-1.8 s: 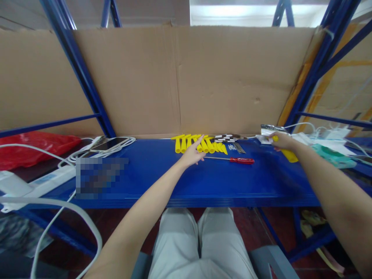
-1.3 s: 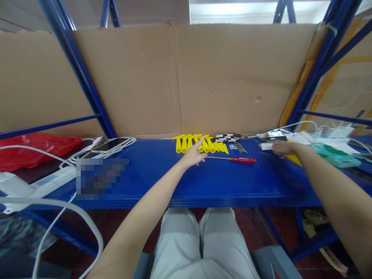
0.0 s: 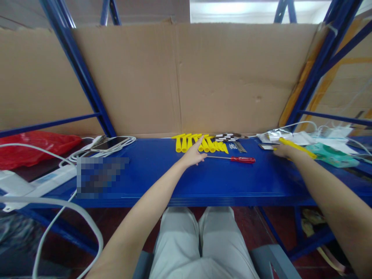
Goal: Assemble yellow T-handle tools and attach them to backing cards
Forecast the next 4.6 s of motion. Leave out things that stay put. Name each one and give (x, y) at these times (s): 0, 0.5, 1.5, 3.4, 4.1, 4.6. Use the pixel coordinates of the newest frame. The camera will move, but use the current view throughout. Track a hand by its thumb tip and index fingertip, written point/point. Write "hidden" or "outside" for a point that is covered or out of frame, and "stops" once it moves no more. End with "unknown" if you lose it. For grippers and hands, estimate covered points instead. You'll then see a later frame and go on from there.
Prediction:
yellow T-handle scraper body: (178, 143) (178, 143) (177, 141) (176, 137) (174, 125) (175, 127)
left hand: (206, 155)/(202, 136) (206, 155)/(202, 136) (186, 145)/(187, 140) (175, 139)/(176, 140) (188, 136)/(185, 132) (184, 139)/(181, 131)

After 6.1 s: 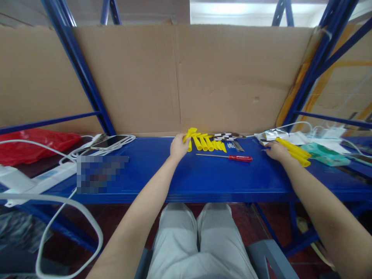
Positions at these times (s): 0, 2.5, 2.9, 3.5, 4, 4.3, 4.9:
yellow T-handle scraper body: (185, 139) (188, 146) (188, 146) (186, 149) stops
metal scraper blade: hidden hidden (238, 144) (206, 138) (207, 141) stops
left hand: (188, 138)/(188, 137) (195, 145)/(194, 144) (195, 146)/(194, 144) (195, 150)/(195, 146) stops

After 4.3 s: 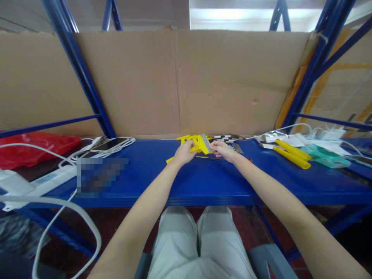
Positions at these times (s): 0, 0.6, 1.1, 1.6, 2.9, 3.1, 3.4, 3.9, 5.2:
small yellow clamp plate: hidden hidden hidden hidden hidden hidden (222, 148) (222, 147) (214, 146)
left hand: (195, 152)/(195, 148) (195, 152)/(195, 148) (196, 152)/(196, 148) (197, 153)/(197, 149) (196, 154)/(203, 148) (196, 154)/(204, 148) (196, 155)/(204, 149) (197, 155)/(204, 146) (197, 156)/(203, 143)
right hand: (207, 146)/(211, 148) (206, 146)/(213, 148) (204, 148)/(209, 150) (206, 151)/(209, 152) (207, 147)/(208, 151) (221, 144)/(219, 147) (224, 148)/(226, 150) (224, 150)/(226, 148) (212, 145)/(213, 144)

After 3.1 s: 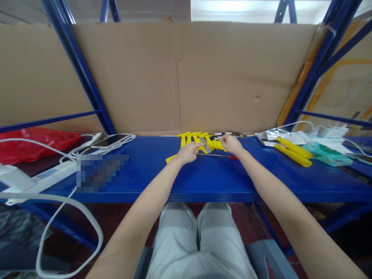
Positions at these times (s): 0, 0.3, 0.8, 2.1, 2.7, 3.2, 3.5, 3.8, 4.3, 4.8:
small yellow clamp plate: hidden (222, 145) (222, 144) (214, 143) (207, 145) (206, 147) (206, 147) (207, 147) (206, 144) (206, 144)
left hand: (196, 151)/(204, 145) (197, 152)/(205, 146) (197, 152)/(205, 143) (197, 153)/(203, 140) (198, 153)/(200, 137) (198, 153)/(202, 137) (199, 153)/(205, 139) (199, 151)/(206, 144) stops
right hand: (222, 141)/(219, 144) (225, 146)/(226, 147) (224, 147)/(227, 145) (212, 142)/(213, 141) (206, 141)/(208, 144) (206, 142)/(209, 146) (206, 144)/(211, 146) (206, 141)/(211, 140) (203, 146)/(207, 149) (201, 146)/(208, 149)

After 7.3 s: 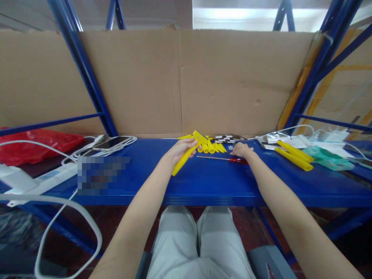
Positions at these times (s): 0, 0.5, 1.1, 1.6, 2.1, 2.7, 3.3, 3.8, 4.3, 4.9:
metal scraper blade: (202, 135) (206, 143) (212, 152) (212, 152) (211, 153) (211, 153) (212, 154) (213, 158) stops
small yellow clamp plate: (200, 137) (204, 144) (209, 152) (209, 152) (209, 153) (209, 154) (209, 155) (210, 158) stops
left hand: (197, 142)/(201, 141) (199, 147)/(201, 141) (203, 156)/(208, 151) (203, 156)/(207, 151) (203, 158)/(207, 152) (204, 158)/(207, 153) (204, 159)/(208, 154) stops
right hand: (230, 153)/(233, 153) (230, 153)/(231, 154) (228, 153)/(229, 154) (228, 151)/(228, 153) (230, 150)/(227, 151) (226, 154)/(226, 155) (219, 146)/(218, 148) (209, 149)/(208, 151) (208, 149)/(207, 151) (208, 148)/(209, 147)

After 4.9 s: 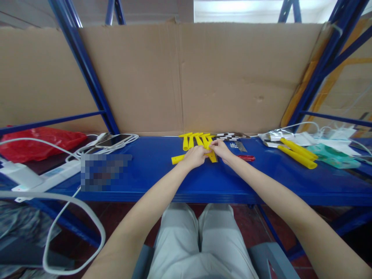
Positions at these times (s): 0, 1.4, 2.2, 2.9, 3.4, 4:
metal scraper blade: (216, 156) (208, 141) (208, 141) (207, 139) (211, 141) (211, 143)
small yellow clamp plate: (213, 155) (206, 143) (206, 143) (205, 141) (208, 145) (209, 146)
left hand: (206, 156)/(211, 152) (200, 148)/(203, 138) (200, 146)/(202, 136) (199, 146)/(201, 135) (202, 148)/(206, 138) (203, 150)/(206, 139)
right hand: (209, 146)/(210, 145) (204, 150)/(205, 147) (207, 144)/(210, 143) (211, 137)/(213, 142) (202, 145)/(208, 147) (203, 145)/(206, 147)

